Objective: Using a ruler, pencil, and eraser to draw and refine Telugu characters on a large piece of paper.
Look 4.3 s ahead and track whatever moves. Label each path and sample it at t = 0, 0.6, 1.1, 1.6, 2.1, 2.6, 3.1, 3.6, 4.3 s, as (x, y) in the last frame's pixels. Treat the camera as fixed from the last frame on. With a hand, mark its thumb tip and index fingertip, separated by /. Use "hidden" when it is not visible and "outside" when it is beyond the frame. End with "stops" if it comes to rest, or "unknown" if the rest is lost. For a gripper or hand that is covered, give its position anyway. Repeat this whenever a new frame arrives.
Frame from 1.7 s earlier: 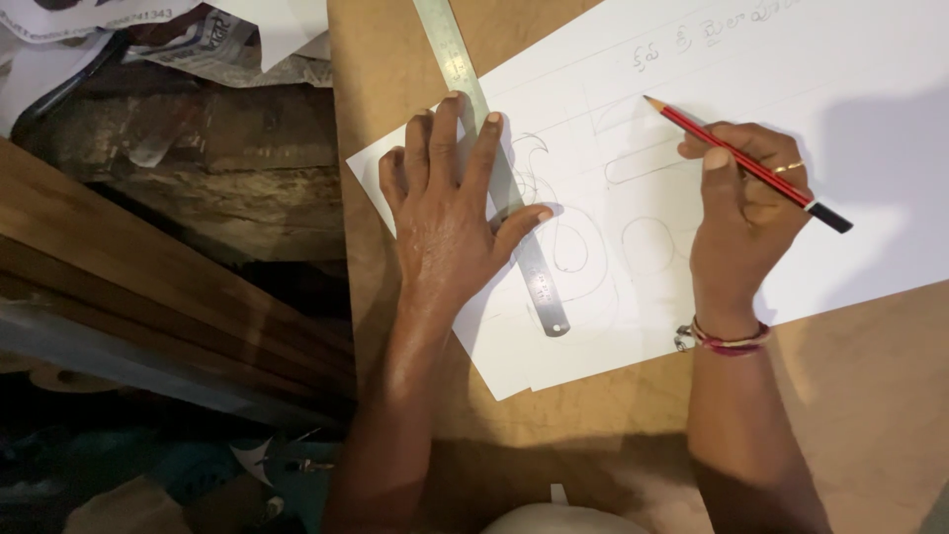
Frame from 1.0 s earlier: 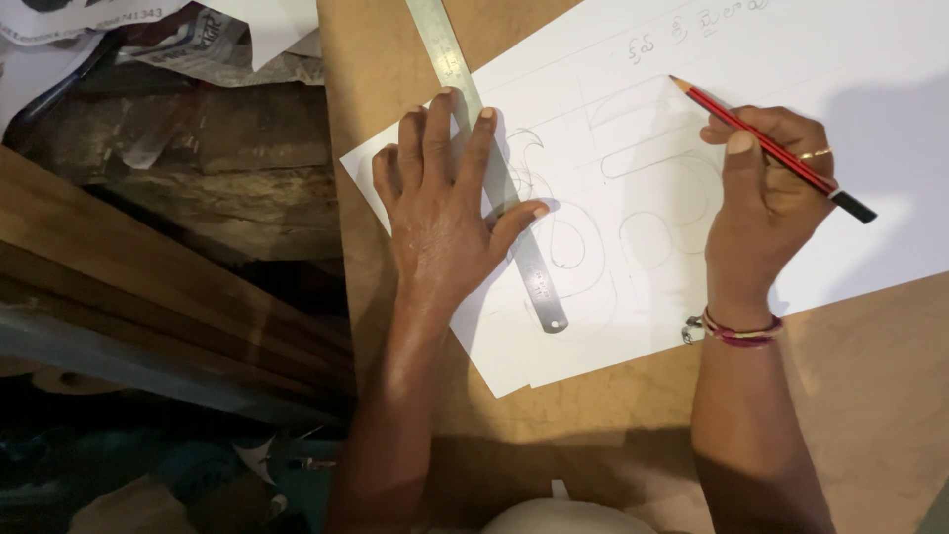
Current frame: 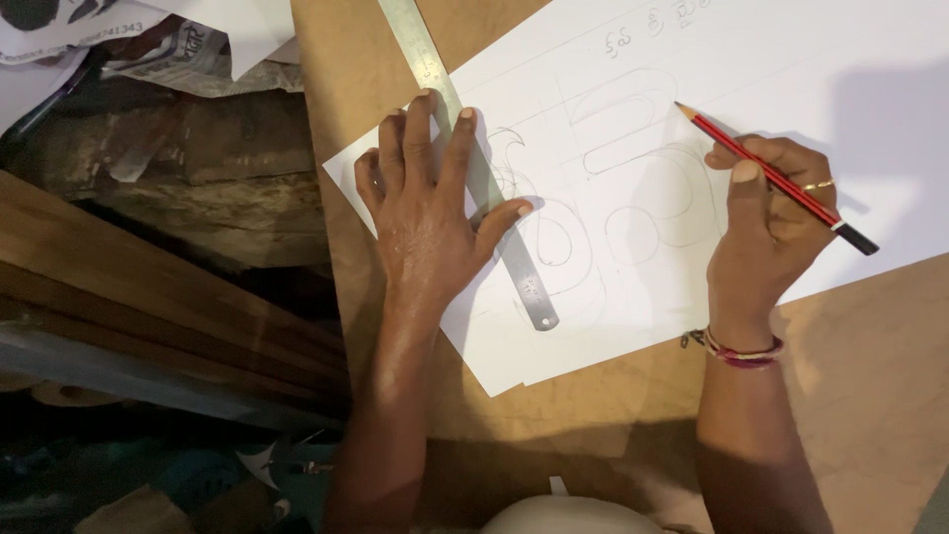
red and black pencil: (776, 177) (750, 153) (694, 169) (684, 174) (688, 163) (694, 161) (729, 148) (733, 148) (761, 156)
right hand: (747, 161)/(753, 157) (717, 139)/(725, 134) (654, 157)/(659, 155) (648, 164)/(651, 158) (657, 149)/(659, 139) (662, 148)/(668, 138) (698, 134)/(704, 128) (701, 133)/(708, 128) (731, 140)/(742, 128)

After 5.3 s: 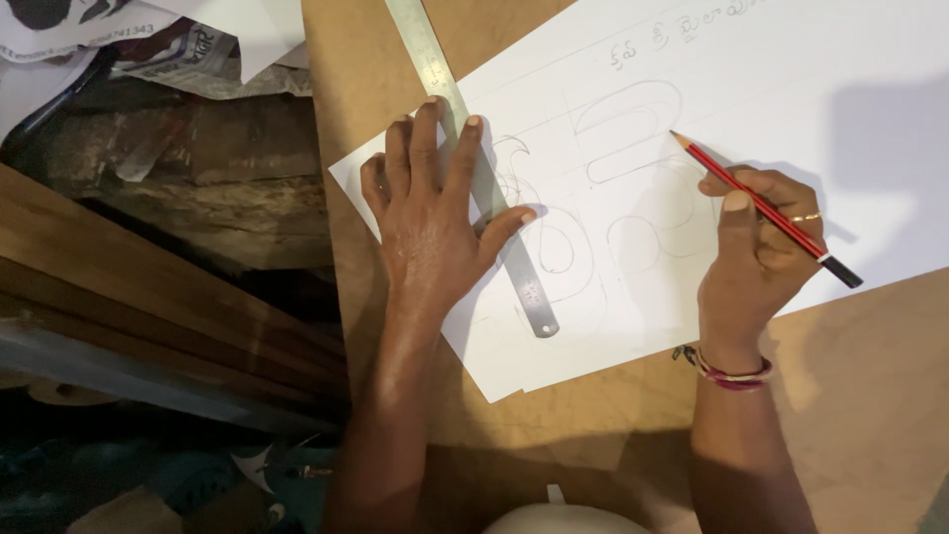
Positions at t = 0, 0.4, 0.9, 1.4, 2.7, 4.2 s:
red and black pencil: (765, 208) (767, 208) (780, 209) (779, 222) (777, 202) (776, 225)
right hand: (735, 191)/(743, 187) (736, 191)/(744, 187) (750, 192)/(759, 189) (751, 205)/(759, 201) (748, 187)/(754, 181) (750, 209)/(756, 203)

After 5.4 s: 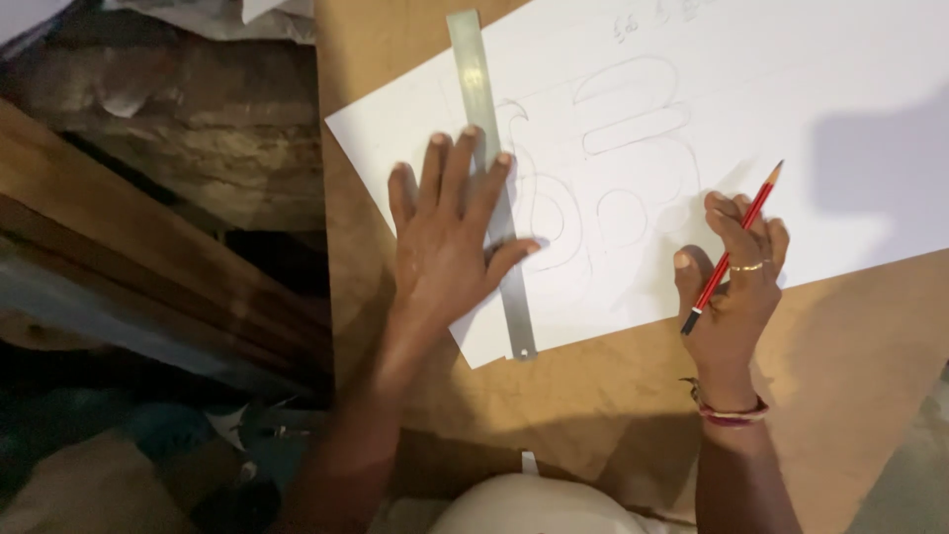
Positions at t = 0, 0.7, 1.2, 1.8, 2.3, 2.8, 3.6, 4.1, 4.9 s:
red and black pencil: (734, 248) (588, 264) (583, 301) (576, 350) (581, 333) (592, 347) (586, 339) (668, 326) (875, 197)
steel ruler: (494, 185) (540, 300) (590, 463) stops
eraser in printed sleeve: hidden hidden hidden hidden hidden hidden (529, 136) (580, 79) (782, 180)
left hand: (539, 245)/(501, 159) (572, 309)/(528, 215) (367, 406)/(345, 365) (271, 480)/(271, 484) (301, 462)/(295, 462) (254, 531)/(242, 532) (535, 150)/(519, 119) (561, 92)/(577, 50) (584, 106)/(583, 63)
right hand: (681, 247)/(710, 213) (561, 273)/(575, 227) unknown

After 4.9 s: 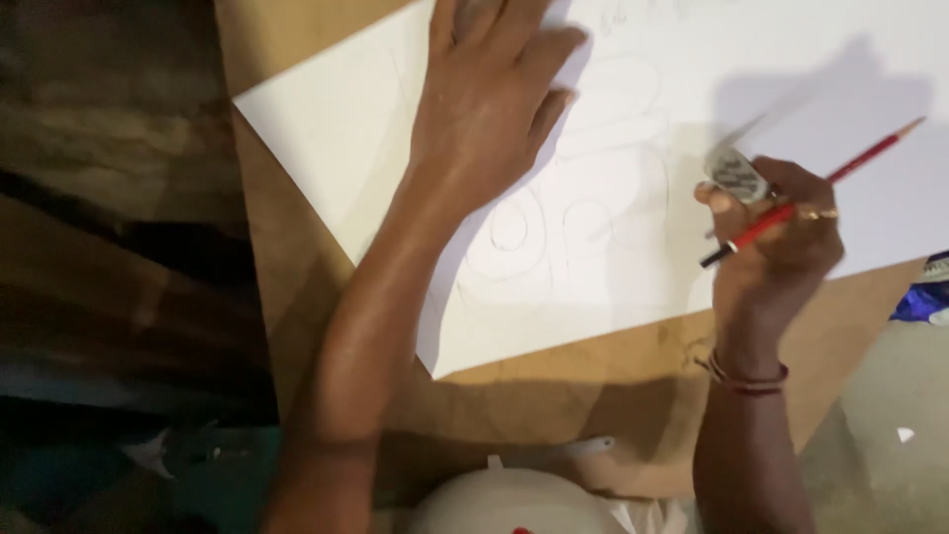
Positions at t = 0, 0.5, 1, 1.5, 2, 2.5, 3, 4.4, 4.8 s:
red and black pencil: (813, 191) (767, 178) (768, 180) (759, 142) (784, 120) (777, 139) (758, 69) (729, 69) (736, 113)
eraser in printed sleeve: (735, 175) (680, 175) (678, 180) (666, 161) (687, 123) (678, 144) (659, 87) (634, 102) (642, 129)
left hand: (567, 92)/(573, 46) (576, 107)/(567, 5) (568, 107)/(556, 15) (558, 87)/(558, 9) (563, 90)/(559, 7) (559, 84)/(557, 5) (520, 64)/(552, 15) (526, 72)/(562, 26) (524, 74)/(564, 29)
right hand: (770, 196)/(768, 168) (667, 183)/(696, 169) (668, 190)/(692, 171) (667, 167)/(683, 149) (675, 141)/(694, 115) (681, 160)/(694, 138) (670, 104)/(678, 74) (640, 111)/(642, 86) (645, 148)/(651, 120)

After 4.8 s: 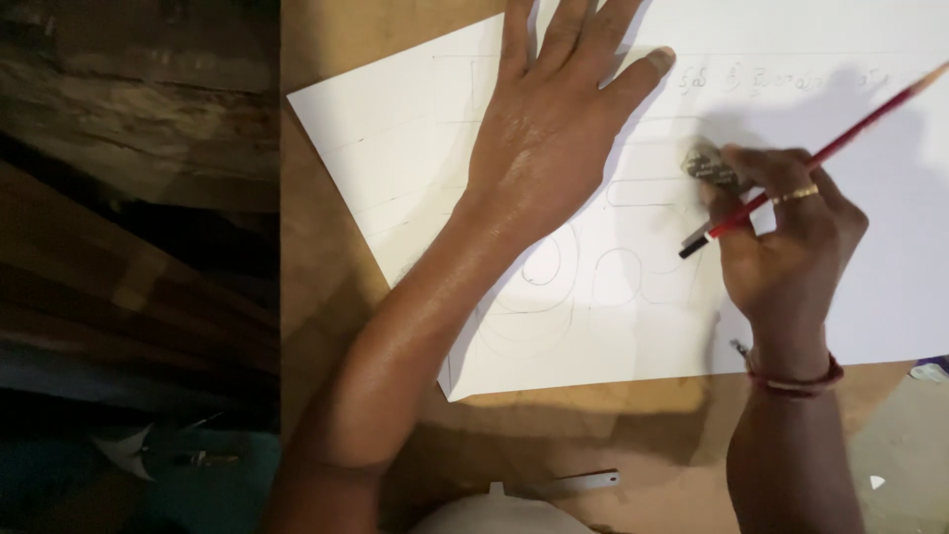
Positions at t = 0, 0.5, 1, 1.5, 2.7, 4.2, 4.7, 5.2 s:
red and black pencil: (814, 162) (813, 139) (751, 129) (761, 118) (871, 190) (817, 213) (793, 207) (833, 259)
eraser in printed sleeve: (713, 165) (703, 150) (653, 151) (661, 132) (776, 178) (718, 212) (697, 207) (740, 250)
left hand: (604, 96)/(653, 59) (598, 100)/(656, 62) (597, 100)/(656, 56) (603, 99)/(662, 54) (645, 123)/(662, 58) stops
right hand: (711, 184)/(727, 158) (707, 165)/(723, 139) (650, 159)/(662, 134) (652, 149)/(672, 124) (752, 198)/(777, 170) (719, 230)/(740, 210) (699, 220)/(711, 197) (725, 262)/(753, 238)

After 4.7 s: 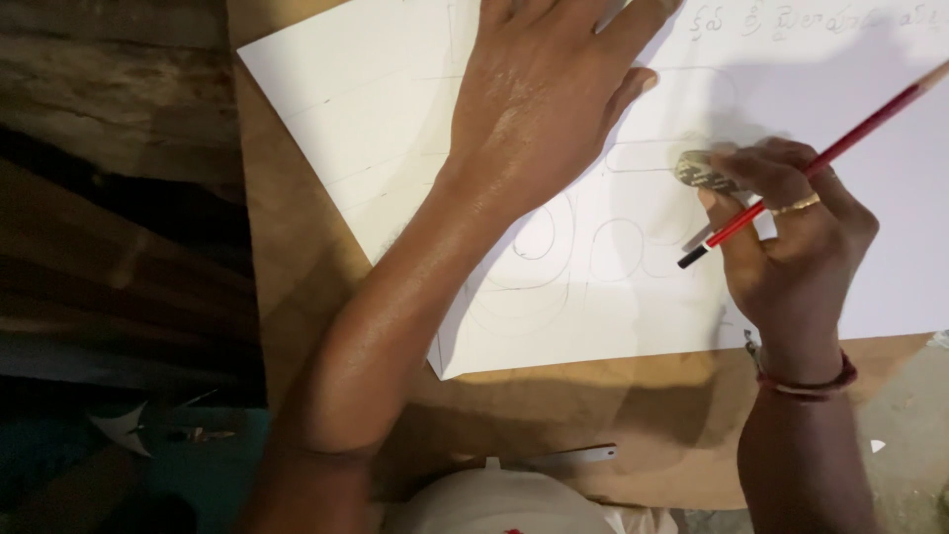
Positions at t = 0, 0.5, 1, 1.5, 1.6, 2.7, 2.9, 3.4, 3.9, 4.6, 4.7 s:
red and black pencil: (816, 166) (859, 223) (851, 206) (741, 62) (729, 64) outside outside outside (857, 206) (816, 212) (812, 213)
eraser in printed sleeve: (706, 171) (754, 216) (746, 198) (689, 54) (685, 51) (645, 13) (651, 4) (670, 110) (635, 124) (632, 111) (620, 128)
large white paper with Telugu letters: (721, 163) (721, 163) (721, 163) (721, 163) (721, 163) (771, 127) (801, 118) (825, 78) (794, 98) stops
left hand: (646, 77)/outside (643, 77)/outside (647, 75)/outside (664, 96)/outside (668, 102)/outside (644, 45)/(624, 15) (646, 32)/(624, 1) (671, 130)/(646, 96) (650, 143)/(626, 94) (618, 130)/(625, 75) (623, 138)/(622, 98)
right hand: (708, 185)/(723, 158) (737, 230)/(769, 203) (739, 210)/(765, 187) (698, 71)/(706, 38) (687, 62)/(698, 27) outside (944, 211)/outside outside (857, 230)/(842, 158) (811, 190)/(791, 171) (798, 197)/(782, 171)

